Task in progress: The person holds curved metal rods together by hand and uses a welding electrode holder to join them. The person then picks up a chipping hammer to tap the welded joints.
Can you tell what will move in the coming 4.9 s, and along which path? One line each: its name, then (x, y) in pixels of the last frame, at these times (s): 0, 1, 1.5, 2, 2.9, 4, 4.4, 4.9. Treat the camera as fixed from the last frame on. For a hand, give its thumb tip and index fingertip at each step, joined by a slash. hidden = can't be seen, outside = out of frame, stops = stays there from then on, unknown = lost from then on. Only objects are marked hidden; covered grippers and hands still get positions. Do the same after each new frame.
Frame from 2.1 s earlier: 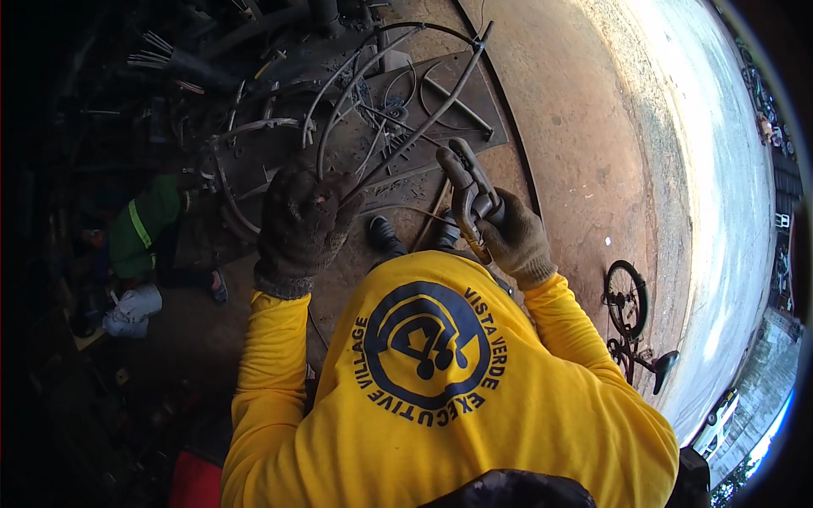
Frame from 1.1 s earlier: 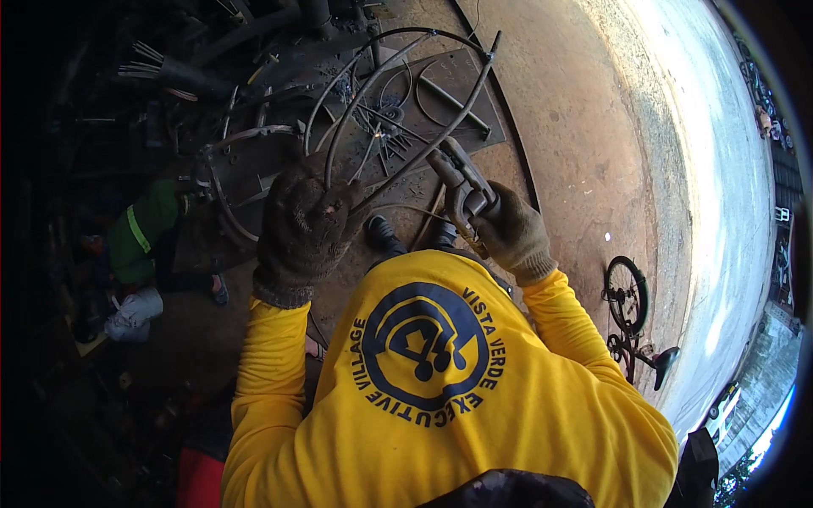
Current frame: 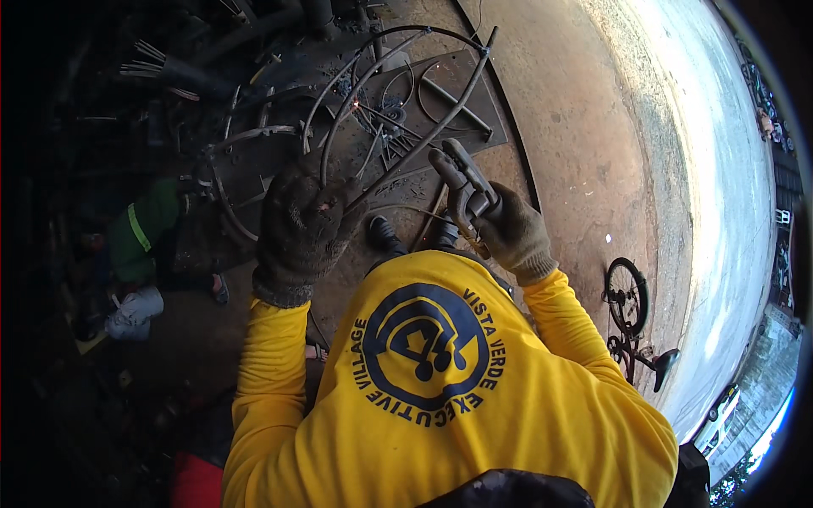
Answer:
curved metal rod frame: (385, 105) (385, 106) (376, 101) (375, 102) (372, 100) (356, 91) (353, 94) (343, 88)
left hand: (355, 197)/(346, 175) (340, 194)/(336, 167) (345, 195)/(336, 171) (348, 196)/(341, 169) (326, 202)/(319, 180) (329, 202)/(325, 170) (335, 200)/(322, 183) (323, 189)/(310, 156)

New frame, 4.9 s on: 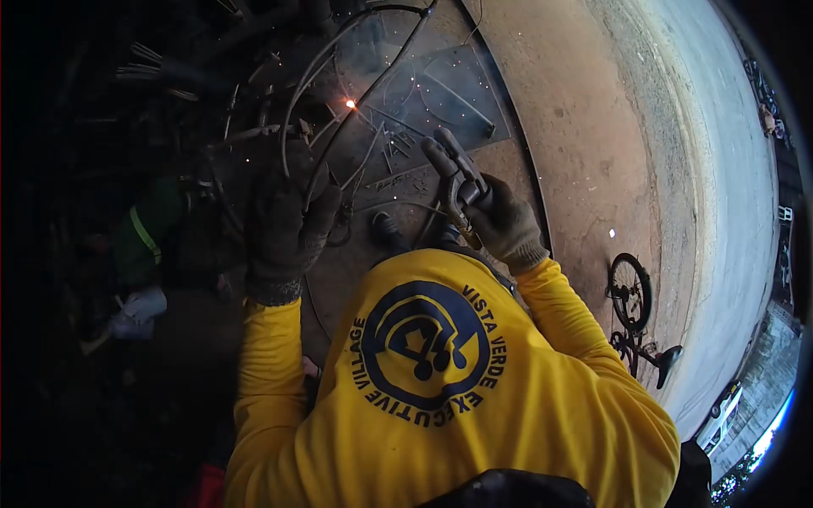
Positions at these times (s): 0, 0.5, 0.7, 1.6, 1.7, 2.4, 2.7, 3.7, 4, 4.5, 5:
curved metal rod frame: (342, 86) (339, 82) (337, 83) (338, 82) (337, 81) (339, 82) (330, 88) (307, 88) stops
welding electrode holder: (461, 177) (459, 178) (457, 178) (461, 177) (460, 178) (459, 178) (463, 181) (469, 196) (465, 199) (459, 200) (458, 200)
left hand: (323, 188)/(310, 154) (329, 183)/(316, 161) (325, 187)/(312, 167) (317, 184)/(296, 154) (328, 187)/(304, 154) (333, 185)/(322, 170) (329, 184)/(310, 159) (288, 138)/(286, 134) (293, 130)/(288, 133) (297, 140)/(291, 127) (298, 138)/(288, 131)
right hand: (465, 214)/(481, 177) (464, 213)/(480, 178) (464, 212)/(478, 178) (468, 214)/(478, 178) (466, 216)/(475, 180) (464, 213)/(478, 179) (465, 214)/(477, 179) (475, 229)/(488, 193) (475, 233)/(485, 196) (473, 230)/(481, 195) (471, 231)/(477, 195)

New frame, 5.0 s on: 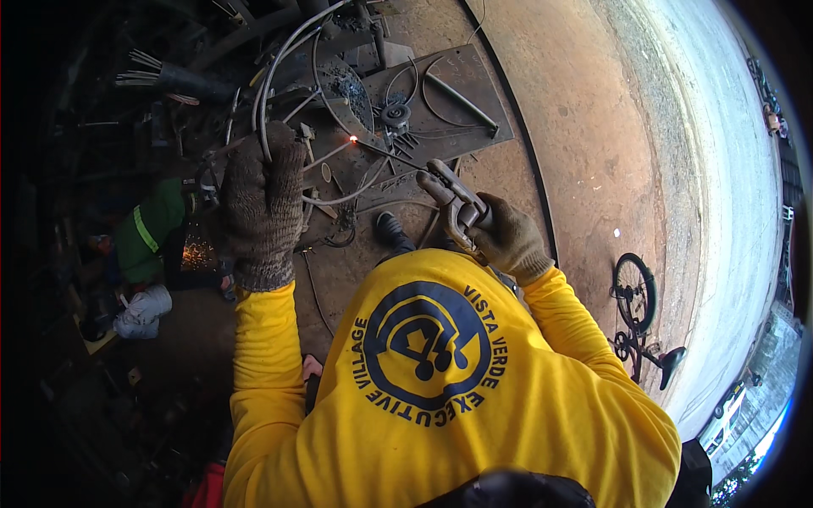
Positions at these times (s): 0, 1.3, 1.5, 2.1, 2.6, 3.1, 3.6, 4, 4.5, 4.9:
curved metal rod frame: (304, 94) (329, 100) (320, 93) (331, 94) (340, 105) (371, 108) (379, 111) (385, 110) (381, 117) (374, 123)
welding electrode holder: (459, 203) (477, 193) (480, 192) (476, 203) (472, 202) (470, 203) (469, 201) (468, 200) (487, 196) (494, 194)
left hand: (294, 145)/(284, 137) (307, 178)/(296, 160) (302, 181)/(294, 160) (264, 214)/(273, 179) (328, 210)/(316, 184) (346, 209)/(339, 186) (352, 215)/(344, 190) (349, 217)/(346, 191) (363, 229)/(360, 202) (369, 229)/(366, 202)
right hand: (471, 234)/(478, 197) (481, 225)/(494, 194) (483, 225)/(497, 194) (483, 236)/(494, 203) (481, 236)/(491, 201) (480, 236)/(490, 200) (480, 233)/(491, 198) (484, 234)/(491, 202) (495, 225)/(504, 195) (499, 225)/(506, 197)

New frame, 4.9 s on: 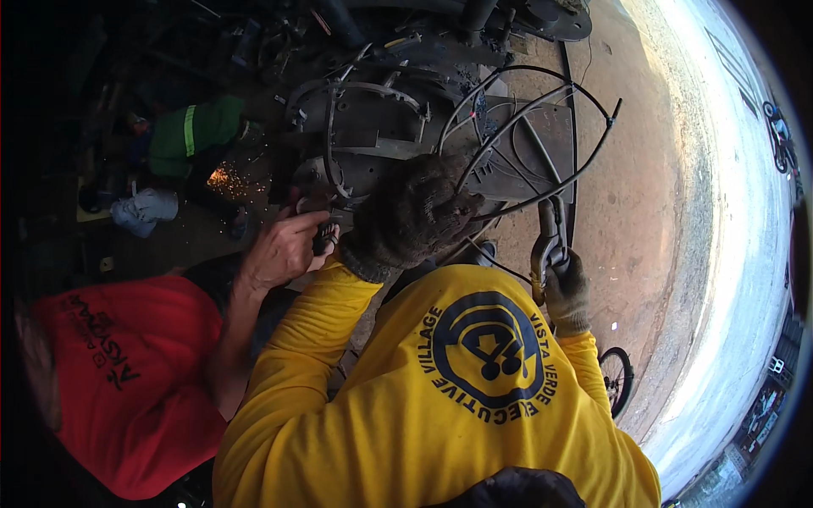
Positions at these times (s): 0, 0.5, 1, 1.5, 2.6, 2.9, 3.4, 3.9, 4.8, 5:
curved metal rod frame: (514, 137) (515, 134) (442, 68) (383, 52) stops
round metal disc with stud: (313, 177) (313, 177) (313, 177) (313, 177) (313, 177) (308, 176) (285, 194) (267, 191) (309, 181) (327, 187)
left hand: (461, 220)/(478, 195) (466, 216)/(476, 194) (430, 141)/(411, 109) (321, 38)/(327, 41) (325, 179)/(307, 178) (309, 175)/(304, 166) (304, 195)/(299, 181) (304, 205)/(293, 179) (326, 223)/(324, 204) (336, 223)/(334, 204)

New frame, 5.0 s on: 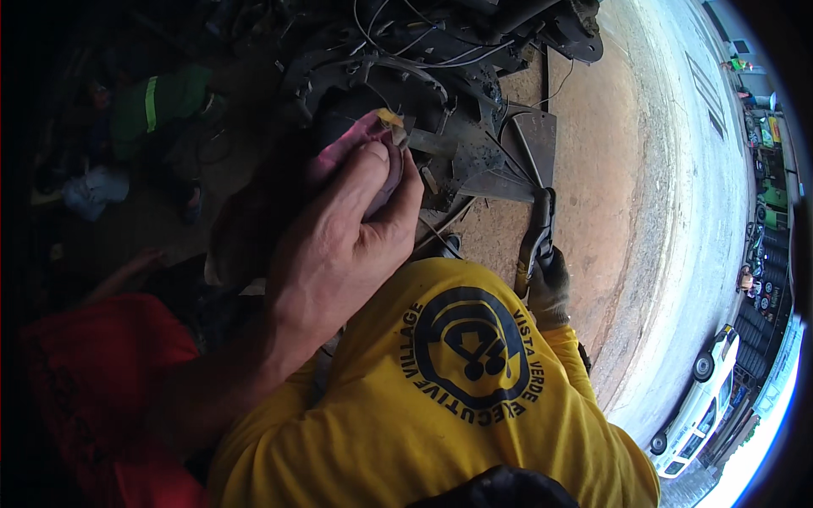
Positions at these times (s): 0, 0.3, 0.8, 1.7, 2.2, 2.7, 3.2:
welding electrode holder: (539, 235) (539, 237) (539, 239) (555, 233) (552, 235) (546, 247) (544, 242)
round metal disc with stud: (375, 169) (376, 179) (445, 175) (475, 150) (472, 150) stops
left hand: (364, 211)/(362, 189) (339, 182)/(352, 178) (433, 162)/(432, 162) (466, 124)/(443, 115) (456, 152)/(445, 109) (454, 137)/(447, 114) (456, 135)/(447, 113)
right hand: (532, 262)/(540, 244) (530, 262)/(538, 245) (528, 265)/(538, 248) (552, 255)/(557, 238) (549, 255)/(555, 237) (546, 272)/(552, 242) (543, 269)/(551, 239)

